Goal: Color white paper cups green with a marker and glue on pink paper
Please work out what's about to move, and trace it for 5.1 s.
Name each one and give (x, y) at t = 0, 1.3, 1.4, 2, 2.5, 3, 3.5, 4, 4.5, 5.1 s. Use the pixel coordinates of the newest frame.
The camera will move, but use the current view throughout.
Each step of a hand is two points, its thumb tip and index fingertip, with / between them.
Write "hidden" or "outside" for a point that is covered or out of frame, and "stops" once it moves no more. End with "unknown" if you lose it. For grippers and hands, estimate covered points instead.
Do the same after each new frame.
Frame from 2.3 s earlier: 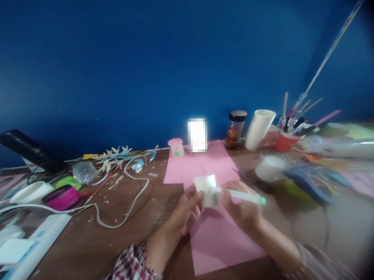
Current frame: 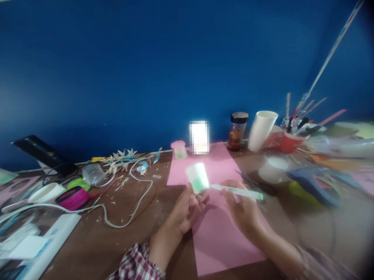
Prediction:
left hand: (192, 182)/(201, 185) (206, 193)/(207, 185) (206, 192)/(208, 186) (205, 192)/(205, 187) (206, 192)/(204, 187) (206, 191)/(203, 186) (203, 190)/(203, 186) (203, 191)/(204, 187) (201, 191)/(205, 188) (197, 190)/(204, 189)

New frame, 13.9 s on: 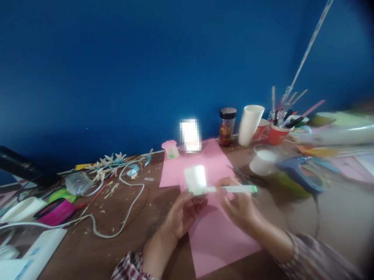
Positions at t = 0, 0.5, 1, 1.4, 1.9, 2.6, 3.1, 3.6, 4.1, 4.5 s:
white paper cup with green coloring: (196, 180) (195, 179) (196, 179) (191, 178) (189, 176) (190, 175) (192, 176) (195, 178) (196, 180) (197, 182)
white marker with green end: (232, 189) (234, 190) (232, 192) (228, 185) (213, 186) (216, 188) (216, 192) stops
left hand: (193, 192)/(198, 188) (192, 190)/(197, 189) (194, 191)/(197, 189) (191, 190)/(194, 186) (189, 187)/(193, 182) (189, 186)/(192, 185) stops
right hand: (220, 187)/(216, 190) (221, 187)/(219, 191) (219, 188)/(216, 193) (220, 181)/(214, 174) (214, 183)/(208, 175) (216, 188)/(214, 185) (233, 189)/(219, 186) (298, 119)/(300, 118) (284, 107)/(288, 104) (276, 107)/(279, 104)

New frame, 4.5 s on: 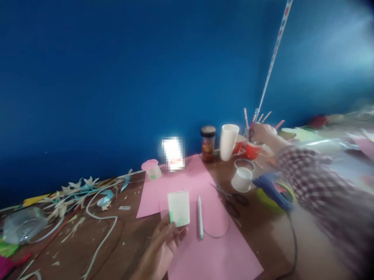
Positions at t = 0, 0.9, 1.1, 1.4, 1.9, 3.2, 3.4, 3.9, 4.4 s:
white paper cup with green coloring: (179, 208) (174, 206) (175, 209) (174, 205) (177, 209) (187, 216) (187, 216) (187, 216) (190, 214)
white marker with pink end: hidden (216, 221) (214, 214) (209, 214) (213, 212) (204, 231) (215, 249) (193, 240) (216, 214)
left hand: (174, 222)/(177, 213) (173, 224)/(174, 217) (172, 226)/(177, 220) (173, 221)/(174, 206) (174, 220)/(167, 206) (204, 247)/(209, 278) (214, 267)/outside (192, 239)/(200, 258) (183, 215)/(178, 208)
right hand: (250, 125)/(252, 122) (204, 188)/(201, 192) (206, 186)/(204, 189) (202, 190)/(200, 192) (207, 191)/(205, 192) (212, 192)/(209, 210) (235, 172)/(227, 178) (209, 204)/(206, 201) (210, 208)/(202, 201)

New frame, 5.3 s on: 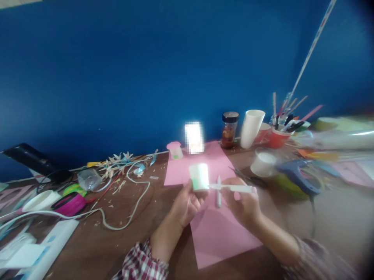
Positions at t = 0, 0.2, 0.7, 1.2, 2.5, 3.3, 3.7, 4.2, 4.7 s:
white marker with pink end: (233, 188) (235, 187) (236, 186) (235, 190) (235, 185) (235, 190) (239, 184) (258, 155) (241, 167)
left hand: (192, 178)/(200, 177) (194, 179)/(203, 179) (196, 180)/(203, 180) (197, 181)/(204, 180) (195, 181)/(202, 177) (198, 181)/(205, 180) (194, 181)/(204, 178) (196, 181)/(203, 179) (200, 186)/(190, 175)
right hand: (223, 188)/(222, 188) (223, 187)/(221, 185) (227, 186)/(225, 186) (224, 188)/(223, 190) (225, 185)/(225, 187) (224, 188)/(223, 191) (230, 183)/(229, 185) (261, 153)/(250, 151) (239, 183)/(240, 183)

